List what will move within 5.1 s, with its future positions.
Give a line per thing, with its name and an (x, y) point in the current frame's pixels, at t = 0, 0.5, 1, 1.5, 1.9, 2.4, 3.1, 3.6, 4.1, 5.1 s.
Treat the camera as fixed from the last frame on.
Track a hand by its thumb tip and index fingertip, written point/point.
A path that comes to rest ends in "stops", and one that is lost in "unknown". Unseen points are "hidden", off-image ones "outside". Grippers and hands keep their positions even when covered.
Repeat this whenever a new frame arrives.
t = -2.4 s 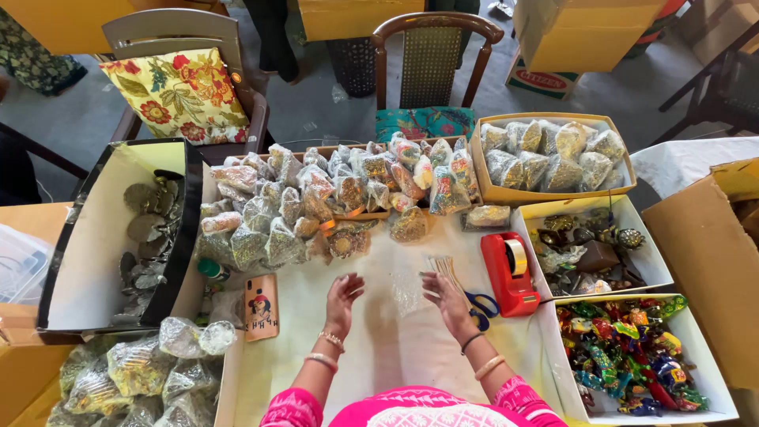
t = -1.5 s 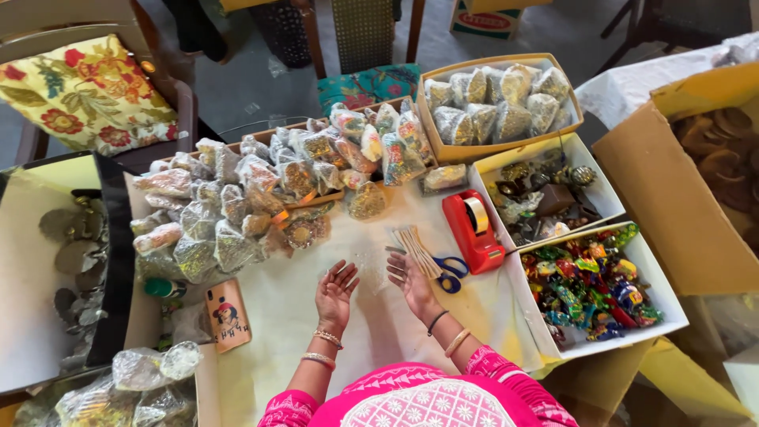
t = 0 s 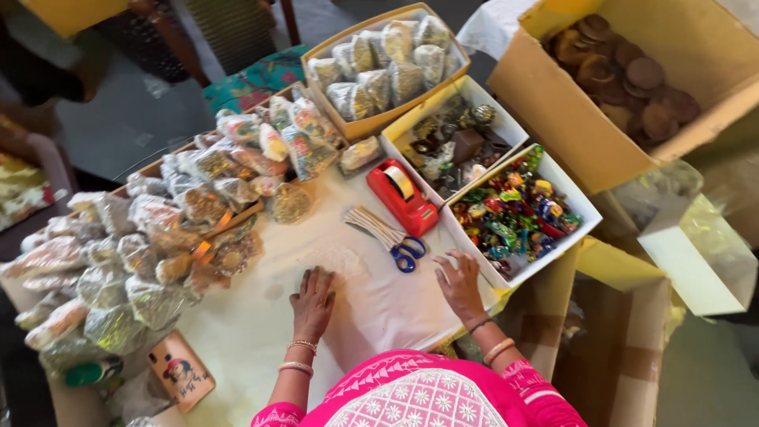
right hand: (438, 272)/(435, 258) (547, 294)/(552, 285) (554, 305)/(560, 295) (563, 248)/(572, 243) (527, 253)/(534, 234) (548, 233)/(546, 228) (540, 245)/(546, 233) (559, 240)/(561, 236) (515, 237)/(513, 232) (530, 234)/(536, 225)

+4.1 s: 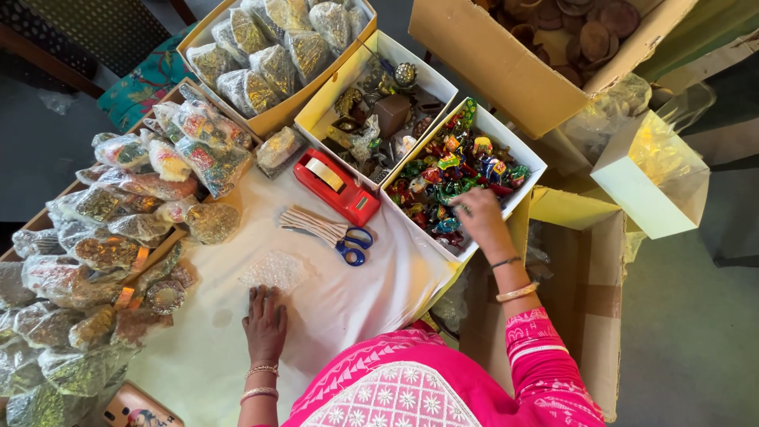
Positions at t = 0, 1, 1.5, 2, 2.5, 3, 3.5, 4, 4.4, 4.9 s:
small teal painted figurine: (485, 207) (475, 213) (460, 225) (409, 218) (254, 297) (257, 290) stops
bunch of pale thin sticks: (313, 224) (313, 224) (313, 224) (313, 224) (313, 224) (301, 221) (256, 274) (288, 275) (294, 210) (301, 218)
left hand: (282, 308)/(273, 289) (282, 309)/(273, 290) (279, 309)/(267, 290) (278, 325)/(270, 306) (279, 330)/(269, 310) (259, 326)/(251, 316) (264, 297)/(256, 294) (264, 302)/(256, 294) (247, 304)/(235, 295) (248, 288)/(242, 292)
right hand: (456, 209)/(453, 204) (472, 201)/(475, 191) (464, 232)/(463, 220) (414, 224)/(413, 207) (262, 299)/(252, 288) (305, 248)/(288, 232) (271, 297)/(252, 292) (311, 281)/(294, 281) (292, 247)/(278, 240) (272, 292)/(253, 284)

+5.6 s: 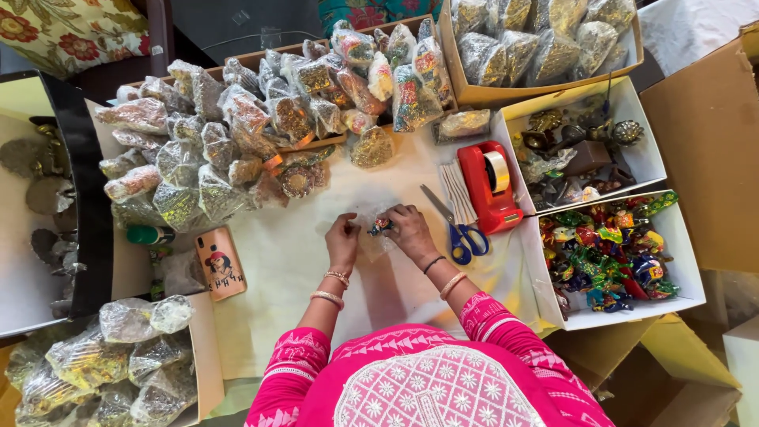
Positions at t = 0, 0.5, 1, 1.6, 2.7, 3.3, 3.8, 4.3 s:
small bubble wrap piece: (376, 231) (385, 217) (391, 219) (384, 218) (382, 216) (390, 221) (386, 216) (379, 221)
left hand: (358, 226)/(355, 215) (378, 236)/(384, 225) (380, 245)/(387, 230) (380, 245)/(388, 231) (375, 237)/(381, 234) (384, 224)/(387, 216) (384, 220)/(385, 219) (366, 224)/(361, 214)
right hand: (388, 233)/(381, 219) (386, 233)/(384, 218) (406, 232)/(412, 227) (390, 221)/(384, 215) (383, 222)/(381, 216) (391, 240)/(391, 214) (389, 225)/(390, 218) (387, 220)/(383, 211)

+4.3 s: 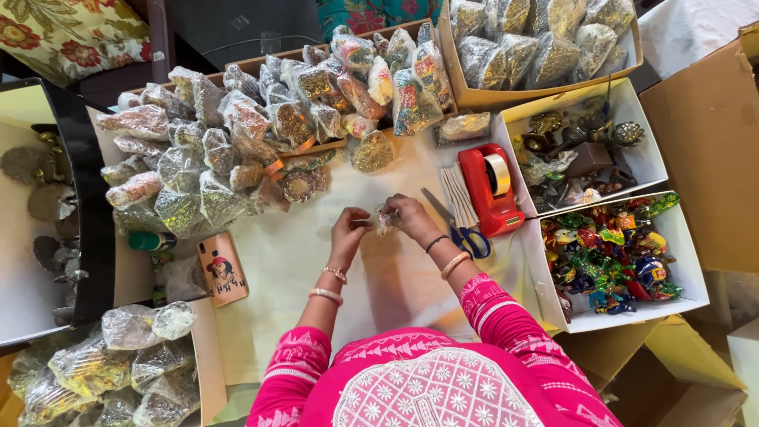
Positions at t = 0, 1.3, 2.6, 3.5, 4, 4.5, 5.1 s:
small bubble wrap piece: (382, 222) (392, 209) (391, 216) (388, 228) (387, 228) (379, 231) (378, 227)
left hand: (368, 225)/(364, 215) (384, 225)/(388, 221) (384, 225)/(387, 223) (375, 229)/(376, 221) (356, 236)/(357, 225) (359, 222)/(359, 217) (364, 224)/(360, 213)
right hand: (389, 221)/(386, 212) (402, 201)/(397, 197) (401, 211)/(400, 204) (401, 217)/(402, 215) (405, 231)/(405, 216) (399, 229)/(388, 209) (396, 225)/(383, 207)

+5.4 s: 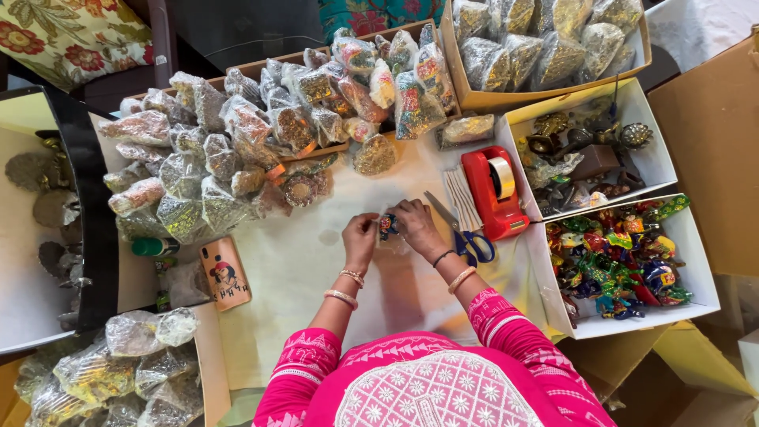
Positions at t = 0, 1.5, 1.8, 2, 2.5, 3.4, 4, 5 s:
small teal painted figurine: (387, 224) (392, 213) (394, 215) (396, 217) (400, 225) (421, 235) (525, 254) (614, 272)
small bubble wrap piece: (387, 234) (393, 213) (396, 215) (401, 219) (409, 232) (424, 237) (426, 234) (419, 224)
left hand: (375, 222)/(375, 215) (389, 228)/(392, 223) (390, 228)/(392, 224) (395, 230)/(393, 222) (374, 232)/(382, 219) (377, 246)/(393, 222) (375, 246)/(386, 221) (372, 247)/(385, 223)
right hand: (398, 228)/(388, 212) (403, 225)/(402, 208) (402, 216)/(391, 195) (400, 221)/(394, 206) (407, 222)/(407, 216) (413, 243)/(415, 224) (509, 261)/(524, 247) (643, 249)/(665, 247)

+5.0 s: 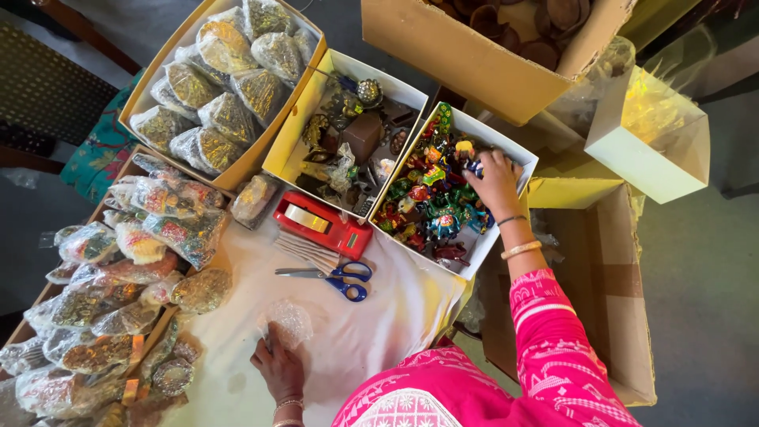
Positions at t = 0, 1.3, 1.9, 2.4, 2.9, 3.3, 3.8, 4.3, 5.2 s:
yellow and pink painted figurine: (465, 149) hidden (481, 167) (490, 153) hidden hidden hidden hidden hidden
brown wooden block: (362, 134) (362, 134) (362, 134) (362, 134) (362, 134) (362, 134) (375, 135) (313, 142) (306, 155)
small white and pink figurine: (384, 167) (384, 167) (384, 167) (384, 167) (384, 167) (384, 167) hidden hidden (376, 144)
left hand: (282, 352)/(273, 325) (283, 348)/(273, 324) (290, 337)/(273, 317) (293, 328)/(280, 306) (286, 345)/(277, 322) stops
right hand: (465, 172)/(478, 157) (466, 180)/(468, 155) (488, 174)/(482, 151) (483, 161)/(493, 143) (457, 157)/(463, 144) (403, 124)/(400, 117) (364, 143)/(375, 106) (304, 155)/(311, 125) (379, 141)/(384, 140)

